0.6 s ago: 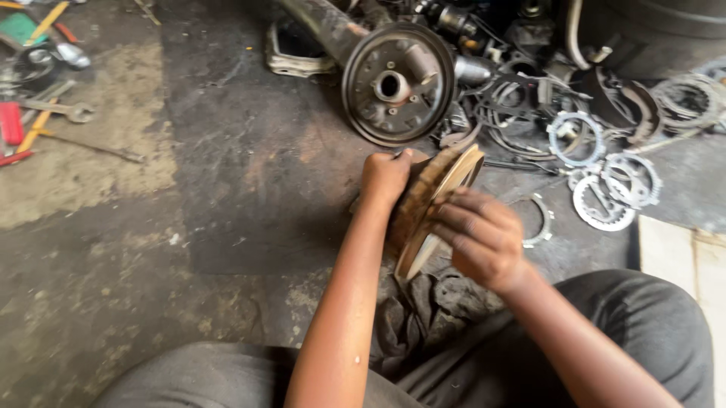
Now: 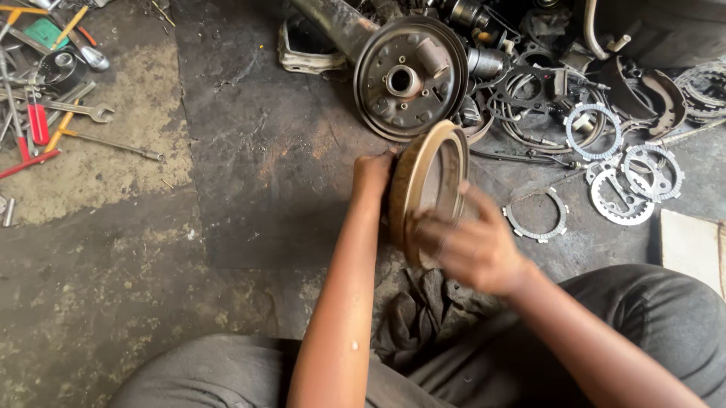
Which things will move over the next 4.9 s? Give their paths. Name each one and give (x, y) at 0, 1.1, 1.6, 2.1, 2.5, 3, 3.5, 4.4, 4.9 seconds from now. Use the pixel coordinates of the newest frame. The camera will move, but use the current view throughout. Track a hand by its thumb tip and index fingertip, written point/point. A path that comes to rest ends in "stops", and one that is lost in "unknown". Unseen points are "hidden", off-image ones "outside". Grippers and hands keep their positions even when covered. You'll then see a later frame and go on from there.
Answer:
rusty brake drum: (428, 195) (439, 189) (418, 192) (430, 192) (413, 188) (405, 183) (408, 186) (412, 190) (405, 185)
small folded sandpaper piece: hidden hidden hidden hidden (442, 178) (459, 176) (460, 179) (466, 176) (475, 198)
left hand: (391, 149)/(395, 168) (390, 149)/(397, 151) (381, 135)/(387, 143) (411, 148)/(406, 141) (383, 139)/(390, 144) (368, 138)/(383, 144) (372, 142)/(388, 147) (388, 138)/(396, 135) (381, 136)/(394, 137)
right hand: (420, 235)/(427, 244) (487, 139)/(482, 130) (447, 179)/(441, 170) (449, 188)/(439, 165) (446, 181)/(440, 180) (468, 167)/(461, 166) (470, 167)/(462, 167) (475, 164)/(467, 164) (476, 193)/(474, 161)

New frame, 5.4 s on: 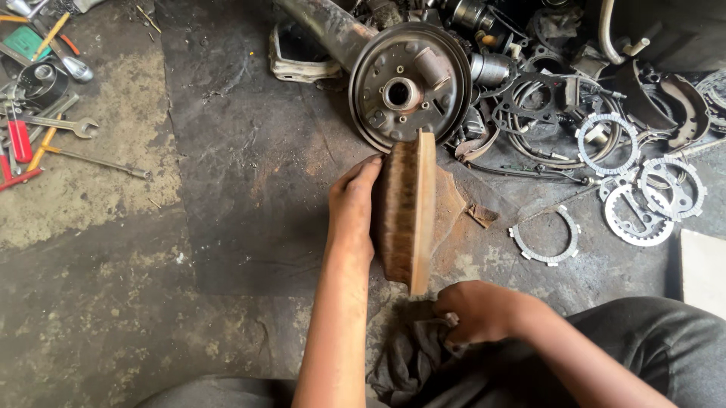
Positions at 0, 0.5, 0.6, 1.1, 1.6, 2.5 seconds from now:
rusty brake drum: (406, 212) (348, 212) (351, 215) (423, 232) (440, 234) (419, 219)
dark grey rag: (417, 349) (495, 301) (505, 296) (494, 261) (539, 199) (501, 226)
left hand: (375, 156)/(384, 152) (301, 156)/(307, 152) (306, 156)/(312, 152) (384, 166)/(394, 159) (406, 172)/(417, 163) (386, 156)/(401, 151)
right hand: (453, 340)/(436, 318) (530, 260)/(561, 242) (545, 259)/(575, 256) (538, 224)/(541, 209) (598, 166)/(597, 170) (521, 204)/(538, 199)

